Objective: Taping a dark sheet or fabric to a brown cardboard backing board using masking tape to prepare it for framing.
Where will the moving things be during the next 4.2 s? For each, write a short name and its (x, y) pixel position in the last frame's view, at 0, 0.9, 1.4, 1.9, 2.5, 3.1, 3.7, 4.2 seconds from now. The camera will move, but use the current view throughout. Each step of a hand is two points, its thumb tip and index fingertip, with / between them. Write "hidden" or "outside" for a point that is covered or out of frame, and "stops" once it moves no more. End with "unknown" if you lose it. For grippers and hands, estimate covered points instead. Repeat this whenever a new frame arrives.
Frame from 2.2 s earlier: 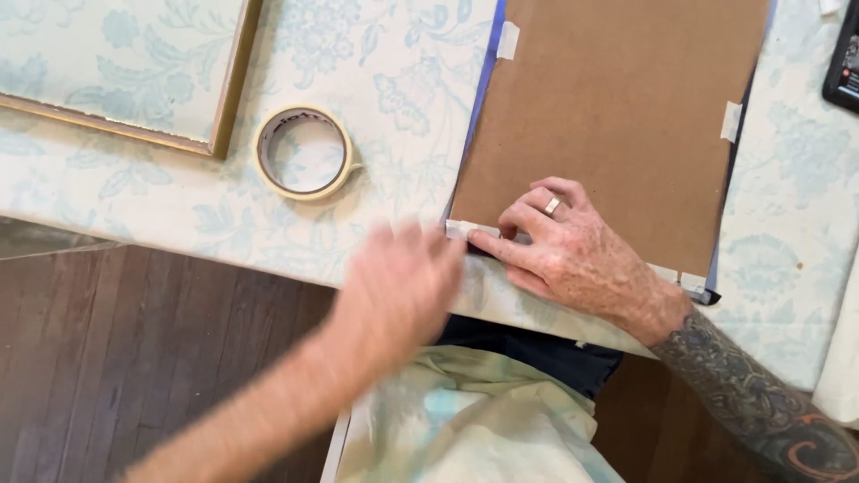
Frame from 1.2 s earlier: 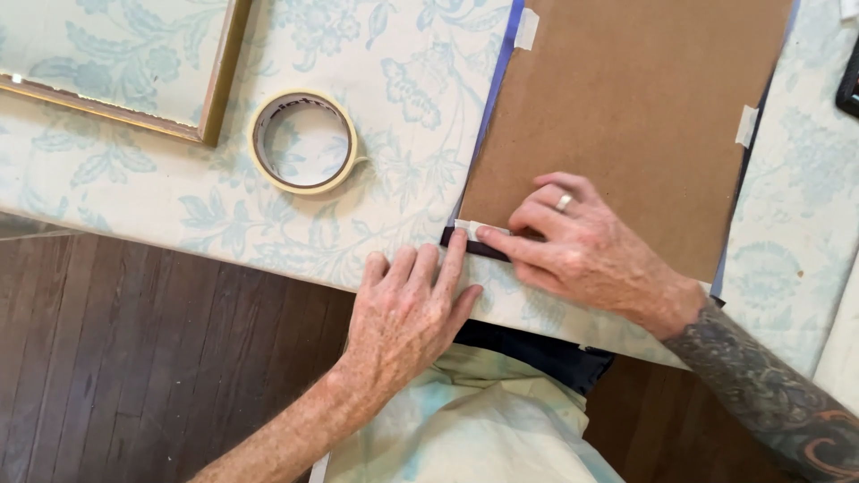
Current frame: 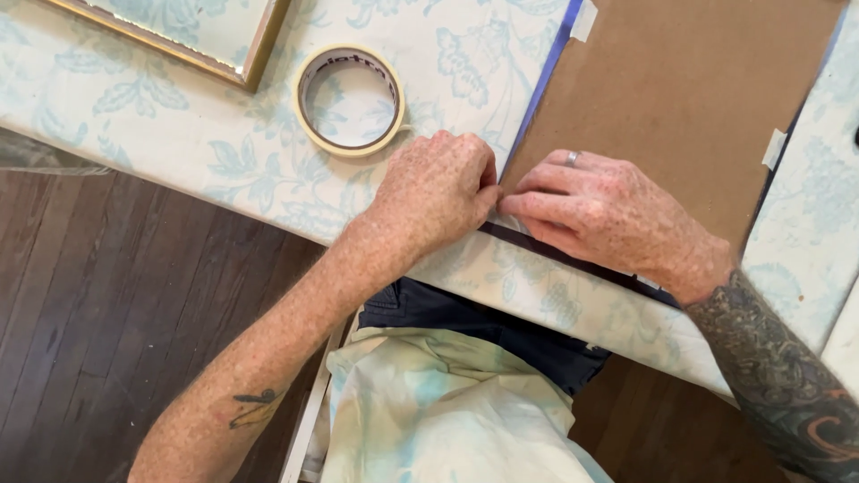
brown backing board with dark sheet attached: (675, 97) (675, 97) (675, 97) (675, 97) (675, 97) (675, 97) (662, 117) (705, 79)
left hand: (490, 187)/(482, 195) (488, 181)/(477, 186) (481, 180)/(473, 185) (483, 181)/(478, 187) (517, 206)/(499, 200) (628, 358)/(588, 299) (633, 341)/(589, 289) (618, 374)/(577, 303)
right hand: (519, 215)/(512, 206) (520, 206)/(504, 194) (522, 192)/(493, 197) (512, 199)/(501, 198) (707, 174)/(693, 152) outside outside outside

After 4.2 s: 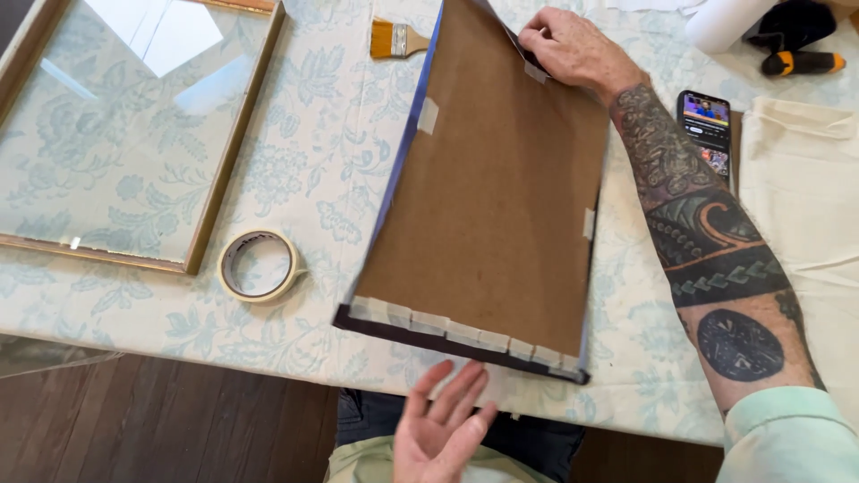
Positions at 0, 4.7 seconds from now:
brown backing board with dark sheet attached: (494, 181) (801, 41)
left hand: (478, 422)/(450, 369) (451, 73)/(530, 46)
right hand: (525, 32)/(525, 44) outside

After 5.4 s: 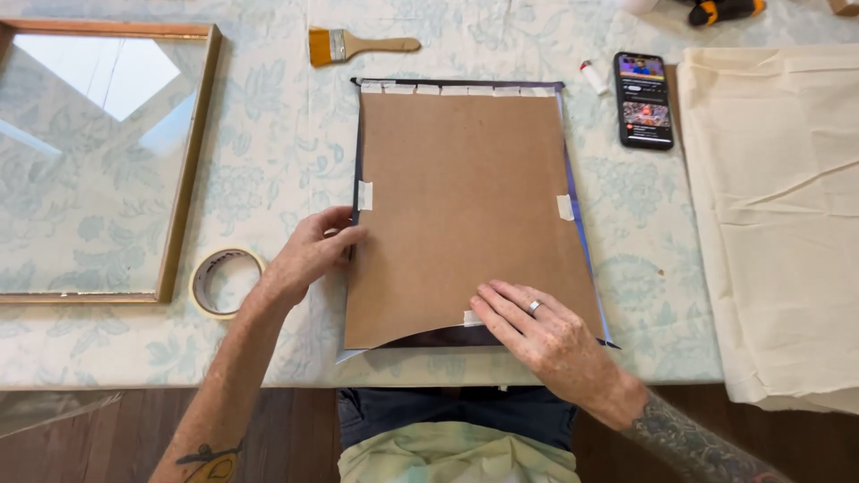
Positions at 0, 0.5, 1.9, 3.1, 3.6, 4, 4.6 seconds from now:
roll of masking tape: (228, 282) (228, 282) (231, 303) (272, 305) (225, 295) (248, 292) (251, 295)
left hand: (363, 229)/(373, 216) (382, 287)/(371, 249) (269, 320)/(261, 283) (315, 297)/(318, 290) (270, 293)/(267, 276) (309, 295)/(283, 256) (507, 326)/(513, 315)
right hand: (510, 312)/(475, 301) (525, 330)/(524, 283) (273, 302)/(261, 277) (316, 296)/(310, 287) (330, 393)/(322, 376) (543, 380)/(563, 372) (527, 333)/(529, 322)

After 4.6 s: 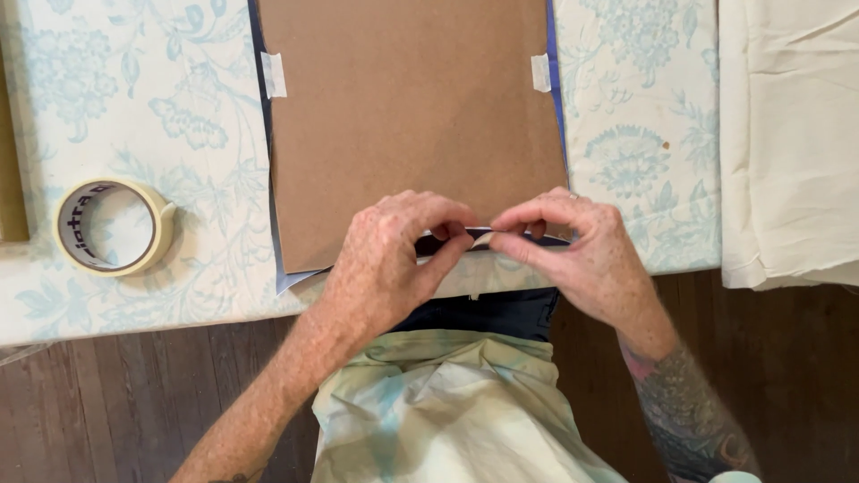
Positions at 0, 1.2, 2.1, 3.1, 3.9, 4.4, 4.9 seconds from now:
short strip of masking tape: hidden (565, 179) (564, 159) (562, 168) (548, 167) (556, 158) (529, 212)
left hand: (467, 238)/(474, 223) (315, 272)/(307, 254) (403, 300)/(418, 291) (375, 277)/(356, 244) (348, 274)/(341, 255) (510, 306)/(494, 248) (515, 303)/(493, 244)
right hand: (493, 244)/(494, 230) (553, 234)/(580, 172) (554, 224)/(579, 157) (562, 246)/(583, 177) (548, 243)/(565, 176) (546, 228)/(571, 164) (535, 223)/(563, 174)

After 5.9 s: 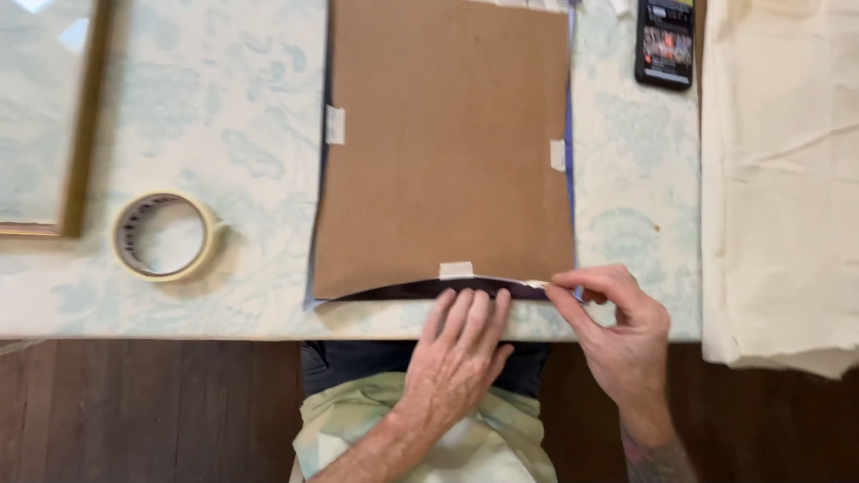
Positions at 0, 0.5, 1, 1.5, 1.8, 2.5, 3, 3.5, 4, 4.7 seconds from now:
short strip of masking tape: (537, 283) (500, 284) (496, 274) (494, 274) (494, 272) (499, 273) (502, 272) (503, 274) stops
left hand: (510, 345)/(504, 293) (514, 341)/(509, 292) (516, 339)/(509, 291) (519, 340)/(509, 292) (518, 342)/(508, 292) (523, 341)/(510, 291) (521, 339)/(511, 290) (521, 342)/(510, 294) (489, 284)/(484, 272) (480, 279)/(481, 284)
right hand: (550, 288)/(555, 280) (510, 281)/(517, 282) (501, 270)/(510, 274) (500, 273)/(509, 273) (501, 271)/(509, 272) (506, 276)/(508, 266) (515, 271)/(524, 255) (510, 283)/(516, 269) (514, 289)/(512, 276) (510, 286)/(516, 282)

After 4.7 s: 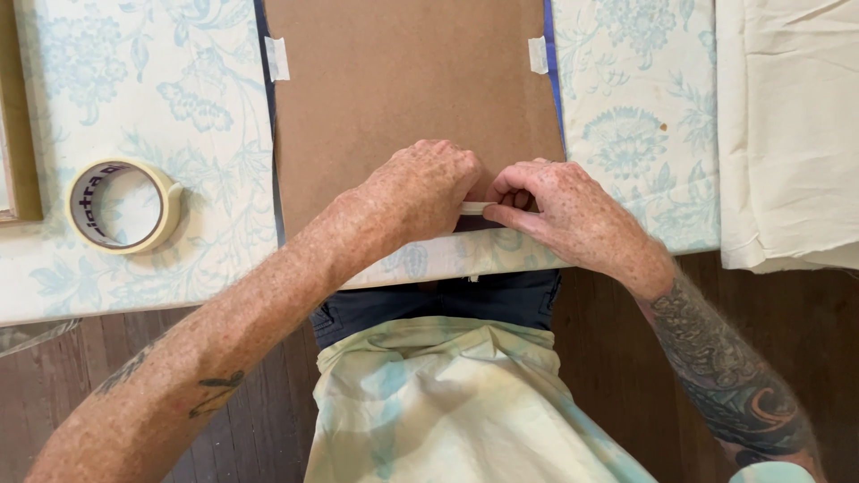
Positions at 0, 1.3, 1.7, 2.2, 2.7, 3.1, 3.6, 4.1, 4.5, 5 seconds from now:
left hand: (456, 210)/(459, 216) (470, 206)/(466, 207) (469, 204)/(467, 199) (467, 201)/(470, 197) (475, 203)/(468, 191) (475, 204)/(468, 187) (473, 208)/(475, 173) (470, 214)/(473, 166) (459, 216)/(440, 181) (471, 208)/(448, 162)
right hand: (488, 213)/(495, 209) (485, 211)/(509, 209) (485, 206)/(511, 206) (486, 206)/(513, 208) (484, 209)/(511, 210) (486, 206)/(513, 210) (485, 211)/(511, 209) (490, 216)/(513, 207) (492, 215)/(524, 188) (500, 209)/(518, 185)

